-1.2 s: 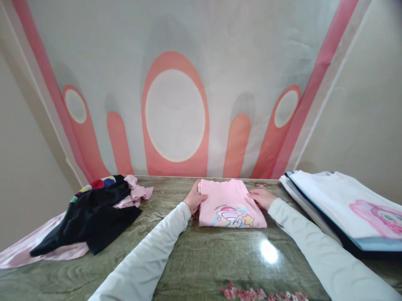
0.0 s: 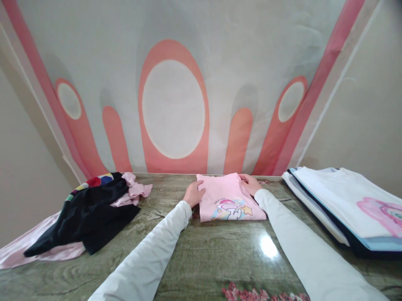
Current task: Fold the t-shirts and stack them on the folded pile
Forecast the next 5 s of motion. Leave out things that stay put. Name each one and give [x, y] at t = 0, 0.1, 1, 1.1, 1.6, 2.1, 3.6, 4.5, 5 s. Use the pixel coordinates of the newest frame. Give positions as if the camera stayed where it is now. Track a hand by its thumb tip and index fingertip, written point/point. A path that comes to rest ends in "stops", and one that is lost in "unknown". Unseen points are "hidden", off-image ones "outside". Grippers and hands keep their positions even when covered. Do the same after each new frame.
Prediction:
left hand: [204, 190]/[204, 182] [204, 190]/[204, 181] [205, 176]/[204, 168] [205, 177]/[205, 168] [202, 180]/[203, 171] [200, 181]/[203, 174] [245, 236]/[248, 211] unknown
right hand: [241, 182]/[238, 176] [240, 182]/[238, 176] [243, 179]/[243, 174] [245, 178]/[245, 173] [244, 179]/[245, 176] [241, 176]/[243, 177] [257, 214]/[249, 208] [252, 228]/[248, 211] [254, 232]/[249, 218]

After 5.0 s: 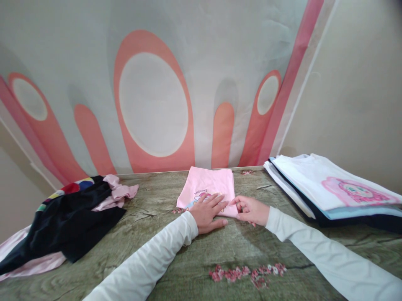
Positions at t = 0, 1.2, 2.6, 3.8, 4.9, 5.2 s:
left hand: [227, 224]/[229, 203] [214, 214]/[213, 194] [193, 213]/[191, 192] [191, 212]/[187, 196] [187, 213]/[188, 207] [196, 214]/[199, 202]
right hand: [237, 218]/[232, 207] [237, 220]/[224, 219] [236, 205]/[230, 209] [199, 203]/[194, 199] [198, 206]/[194, 199] [204, 206]/[197, 200]

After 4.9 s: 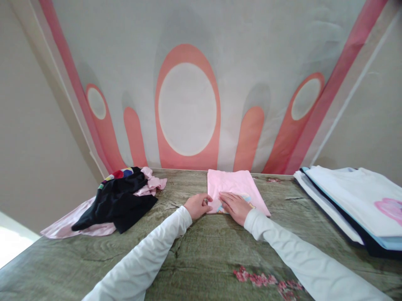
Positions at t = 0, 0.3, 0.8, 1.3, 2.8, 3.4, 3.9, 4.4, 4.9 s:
pink cartoon-print t-shirt: [235, 191] [233, 190] [233, 192] [234, 193] [235, 200] [235, 200] [238, 204] [246, 205] [250, 203]
left hand: [211, 210]/[212, 204] [222, 212]/[225, 201] [221, 224]/[218, 202] [210, 218]/[216, 209] [237, 239]/[247, 232] [240, 243]/[246, 234] [220, 210]/[221, 199] [252, 271]/[235, 236] [240, 233]/[242, 215]
right hand: [223, 204]/[218, 198] [229, 206]/[222, 199] [249, 231]/[242, 207] [257, 225]/[251, 205] [264, 206]/[264, 193] [274, 196]/[269, 191] [258, 211]/[258, 201] [263, 192]/[259, 186] [251, 217]/[244, 203]

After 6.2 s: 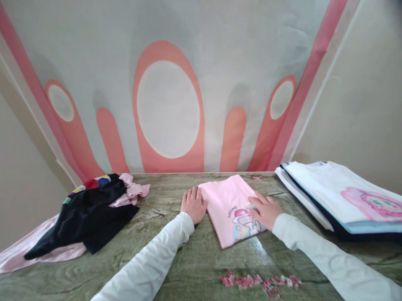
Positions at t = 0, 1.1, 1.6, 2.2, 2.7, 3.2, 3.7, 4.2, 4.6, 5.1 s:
pink cartoon-print t-shirt: [232, 206] [221, 203] [221, 199] [223, 187] [233, 224] [229, 226] [226, 224] stops
left hand: [207, 201]/[200, 190] [202, 181]/[198, 180] [205, 181]/[200, 173] [208, 165]/[210, 164] [203, 251]/[206, 265] [205, 275]/[223, 259] [225, 183]/[219, 183] [224, 185]/[221, 184] [222, 182]/[222, 180] [221, 182]/[221, 178]
right hand: [250, 209]/[249, 199] [243, 179]/[245, 181] [235, 181]/[239, 178] [243, 164]/[239, 162] [313, 276]/[290, 280] unknown

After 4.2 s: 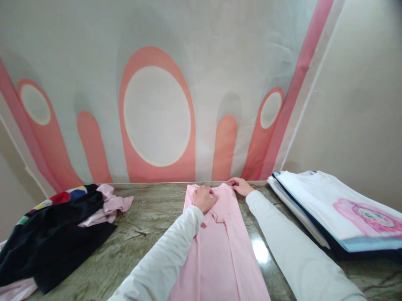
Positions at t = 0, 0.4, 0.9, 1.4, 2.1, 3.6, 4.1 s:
pink cartoon-print t-shirt: [217, 240] [216, 241] [215, 242] [216, 242] [217, 242] [217, 247] [217, 250]
left hand: [216, 197]/[212, 195] [214, 194]/[213, 192] [212, 194]/[212, 189] [216, 196]/[219, 190] [248, 225]/[241, 205] [228, 207]/[227, 205] [207, 196]/[211, 193]
right hand: [235, 188]/[228, 183] [234, 188]/[227, 183] [231, 186]/[227, 183] [230, 187]/[227, 183] [230, 185]/[229, 181] [234, 201]/[228, 192] [226, 213]/[223, 200]

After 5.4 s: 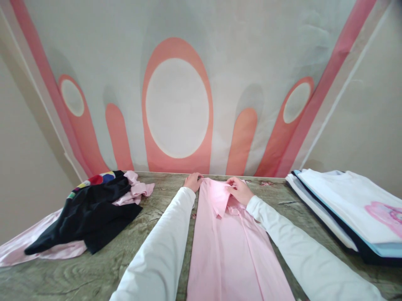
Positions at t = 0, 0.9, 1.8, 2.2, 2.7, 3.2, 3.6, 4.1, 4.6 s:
left hand: [202, 179]/[203, 178] [202, 176]/[201, 175] [214, 190]/[210, 180] [214, 189]/[209, 180] [213, 187]/[210, 178] [223, 197]/[222, 187] [220, 192]/[220, 184] [212, 223]/[213, 210] [214, 224]/[213, 209]
right hand: [228, 188]/[227, 185] [230, 194]/[229, 193] [230, 192]/[228, 191] [219, 233]/[214, 208] [232, 210]/[228, 195] [233, 212]/[230, 197] [226, 219]/[222, 219] [218, 218]/[220, 219] [217, 219]/[219, 219]

